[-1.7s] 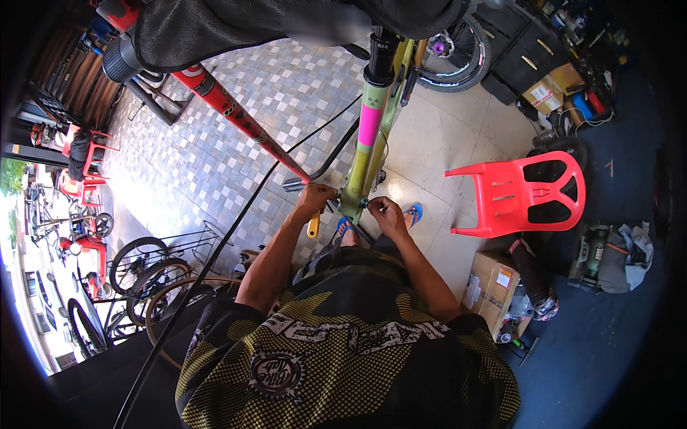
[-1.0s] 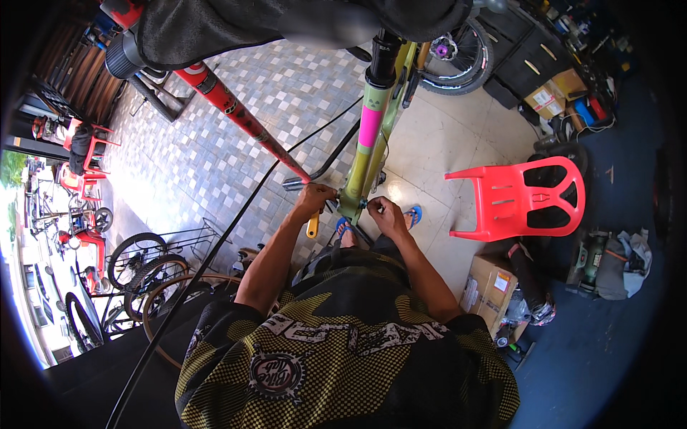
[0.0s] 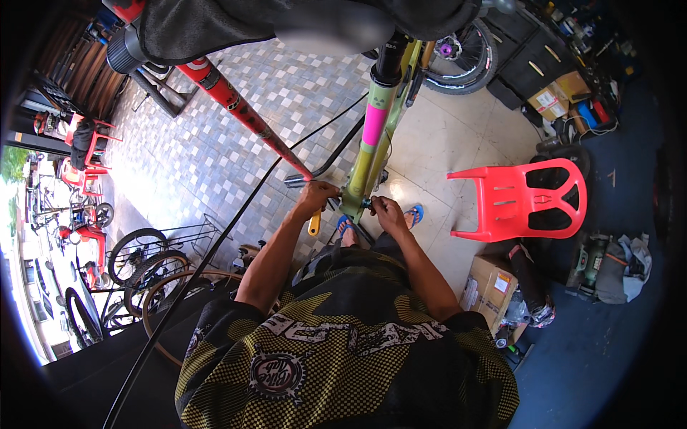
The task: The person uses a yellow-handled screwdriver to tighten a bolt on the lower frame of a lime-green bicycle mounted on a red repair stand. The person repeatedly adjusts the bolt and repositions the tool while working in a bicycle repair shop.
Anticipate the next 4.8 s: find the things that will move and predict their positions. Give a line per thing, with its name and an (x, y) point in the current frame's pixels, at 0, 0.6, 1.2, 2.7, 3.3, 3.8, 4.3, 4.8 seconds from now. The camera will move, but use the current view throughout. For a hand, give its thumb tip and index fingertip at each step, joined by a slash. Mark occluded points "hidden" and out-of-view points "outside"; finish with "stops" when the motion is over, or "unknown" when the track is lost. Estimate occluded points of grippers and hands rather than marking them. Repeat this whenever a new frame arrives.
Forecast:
yellow folding hex key tool: (315, 220) (315, 220) (314, 220) (329, 207) (316, 211) stops
L-shaped metal hex key: hidden hidden (386, 232) (406, 222) (393, 212) stops
left hand: (336, 192)/(336, 192) (335, 191)/(336, 193) (336, 192)/(335, 193) (333, 166)/(333, 181) (339, 183)/(333, 190) stops
right hand: (372, 203)/(372, 207) (372, 205)/(370, 210) (376, 201)/(376, 214) (401, 228)/(401, 228) (387, 213)/(389, 209) (383, 213)/(384, 210) (383, 215)/(387, 210) (387, 213)/(393, 209)

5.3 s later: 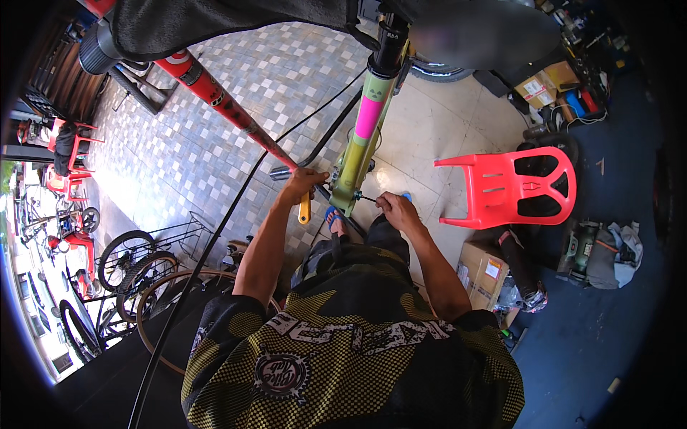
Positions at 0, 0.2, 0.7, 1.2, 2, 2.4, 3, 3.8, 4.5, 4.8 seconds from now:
yellow folding hex key tool: (305, 206) (304, 206) (305, 206) (304, 206) (301, 207) (303, 206) (303, 204) (311, 194) (310, 177) (317, 156)
L-shaped metal hex key: (376, 201) (377, 201) (379, 202) (377, 200) (370, 199) (371, 198) (370, 200) (387, 204) (450, 177) (434, 179)
left hand: (329, 175)/(321, 183) (329, 175)/(320, 184) (328, 176)/(321, 183) (328, 176)/(319, 183) (324, 175)/(318, 184) (325, 175)/(318, 184) (323, 174)/(319, 178) (309, 164)/(322, 184) (315, 164)/(319, 170) (319, 166)/(324, 158)
right hand: (377, 205)/(380, 202) (375, 205)/(380, 202) (373, 205)/(378, 202) (373, 203)/(377, 200) (366, 202)/(369, 199) (365, 202)/(366, 200) (368, 205)/(366, 203) (389, 208)/(388, 207) (451, 192)/(448, 212) (443, 196)/(436, 195)

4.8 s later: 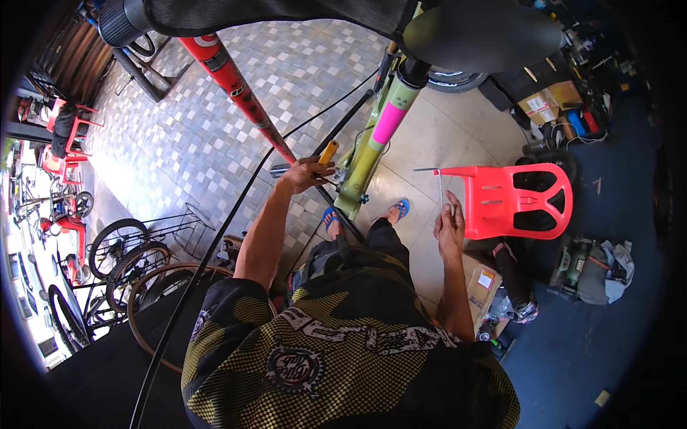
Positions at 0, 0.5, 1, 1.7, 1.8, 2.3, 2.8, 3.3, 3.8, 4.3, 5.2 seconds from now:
yellow folding hex key tool: (326, 157) (321, 182) (303, 186) (314, 190) (313, 191) (301, 196) (328, 225) (328, 209) (402, 224) (394, 235) (390, 214)
L-shaped metal hex key: (441, 189) (437, 191) (415, 186) (408, 197) (409, 197) (409, 195) (321, 214) (346, 204) (288, 225) (295, 221) (320, 182)
left hand: (328, 166)/(333, 159) (326, 192)/(328, 175) (294, 190)/(305, 175) (334, 187)/(323, 190) (330, 188)/(322, 188) (310, 186)/(316, 192) (325, 205)/(334, 205) (344, 215)/(332, 202) (304, 177)/(309, 175) (313, 174)/(318, 179) (318, 175)/(323, 180)
right hand: (448, 206)/(442, 204) (431, 206)/(428, 202) (425, 199)/(416, 195) (411, 202)/(403, 204) (411, 203)/(404, 205) (405, 210)/(401, 207) (340, 216)/(338, 209) (335, 232)/(335, 205) (402, 201)/(400, 196) (381, 215)/(378, 209) (380, 217)/(381, 205)

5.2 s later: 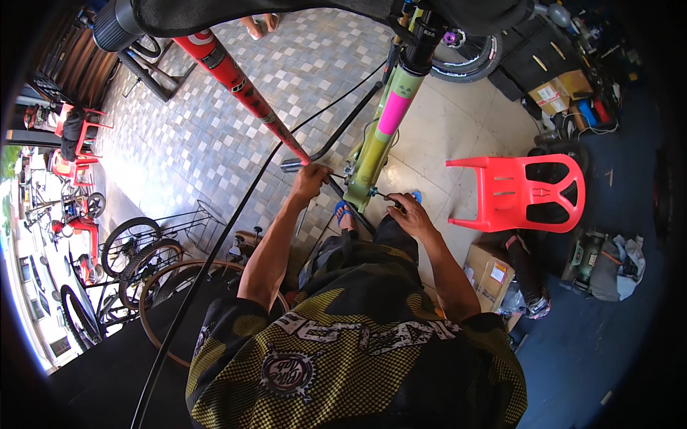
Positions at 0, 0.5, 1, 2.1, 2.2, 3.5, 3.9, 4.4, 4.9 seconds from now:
yellow folding hex key tool: (399, 206) (399, 205) (402, 207) (395, 209) (394, 207) (397, 207) (407, 222) (391, 207) (391, 207)
L-shaped metal hex key: (327, 176) (332, 175) (333, 173) (343, 160) (342, 159) hidden (326, 144) (323, 148) (318, 155)
left hand: (325, 169)/(330, 173) (329, 160)/(333, 170) (327, 172)/(324, 170) (346, 157)/(336, 164) (346, 153)/(336, 162) (324, 142)/(330, 144) (327, 117)/(331, 124) (339, 116)/(335, 117) (342, 125)/(345, 116)
right hand: (389, 210)/(390, 197) (390, 209)/(390, 196) (390, 210)/(391, 198) (387, 207)/(392, 205) (387, 206)/(392, 204) (388, 213)/(390, 198) (382, 211)/(378, 214) (385, 210)/(390, 204) (392, 208)/(398, 200)

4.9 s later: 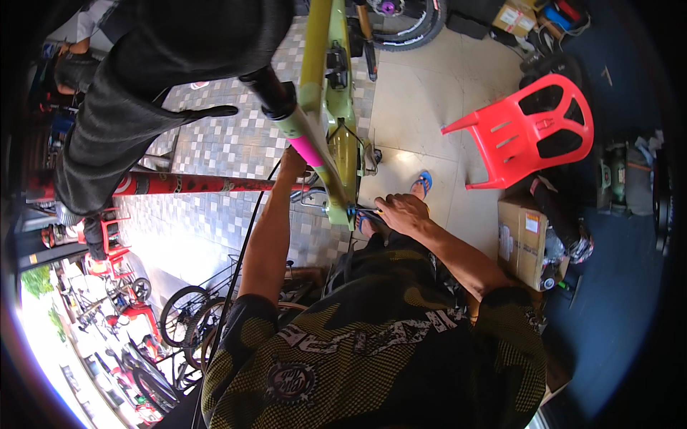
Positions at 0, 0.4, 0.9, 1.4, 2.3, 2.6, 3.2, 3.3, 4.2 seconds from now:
yellow folding hex key tool: (381, 213) (390, 205) (397, 200) (399, 199) (399, 202) (399, 202) (399, 201) (400, 200) (396, 204)
L-shaped metal hex key: (301, 188) (298, 190) (294, 195) (288, 230) (341, 184) (344, 183) (289, 219) (293, 218) (346, 185)
left hand: (310, 151)/(310, 141) (316, 151)/(319, 131) (295, 186)/(298, 179) (289, 257)/(298, 243) (329, 197)/(334, 196) (334, 158)/(336, 160) (287, 213)/(292, 207) (291, 240)/(299, 232) (333, 169)/(337, 171)
right hand: (382, 214)/(385, 204) (384, 207)/(388, 199) (387, 205)/(396, 197) stops

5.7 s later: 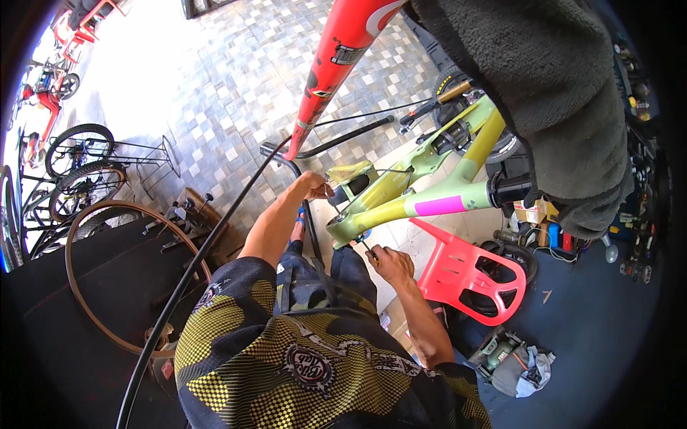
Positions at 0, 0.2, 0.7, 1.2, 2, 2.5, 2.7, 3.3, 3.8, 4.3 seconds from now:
yellow folding hex key tool: (374, 255) (374, 257) (376, 255) (381, 257) (387, 258) (386, 259) (387, 261) (388, 261) (387, 259) (368, 257)
L-shaped metal hex key: (327, 197) (331, 189) (340, 203) (368, 163) (365, 165) (316, 200) (305, 202) (295, 221) (319, 206) (322, 202)
left hand: (327, 180)/(332, 188) (361, 162)/(361, 169) (367, 169)/(357, 172) (369, 167)/(357, 175) (377, 157)/(363, 174) (320, 198)/(324, 200) (309, 211)/(313, 209) (292, 224)/(296, 232) (287, 211)/(299, 220) (299, 204)/(312, 198)

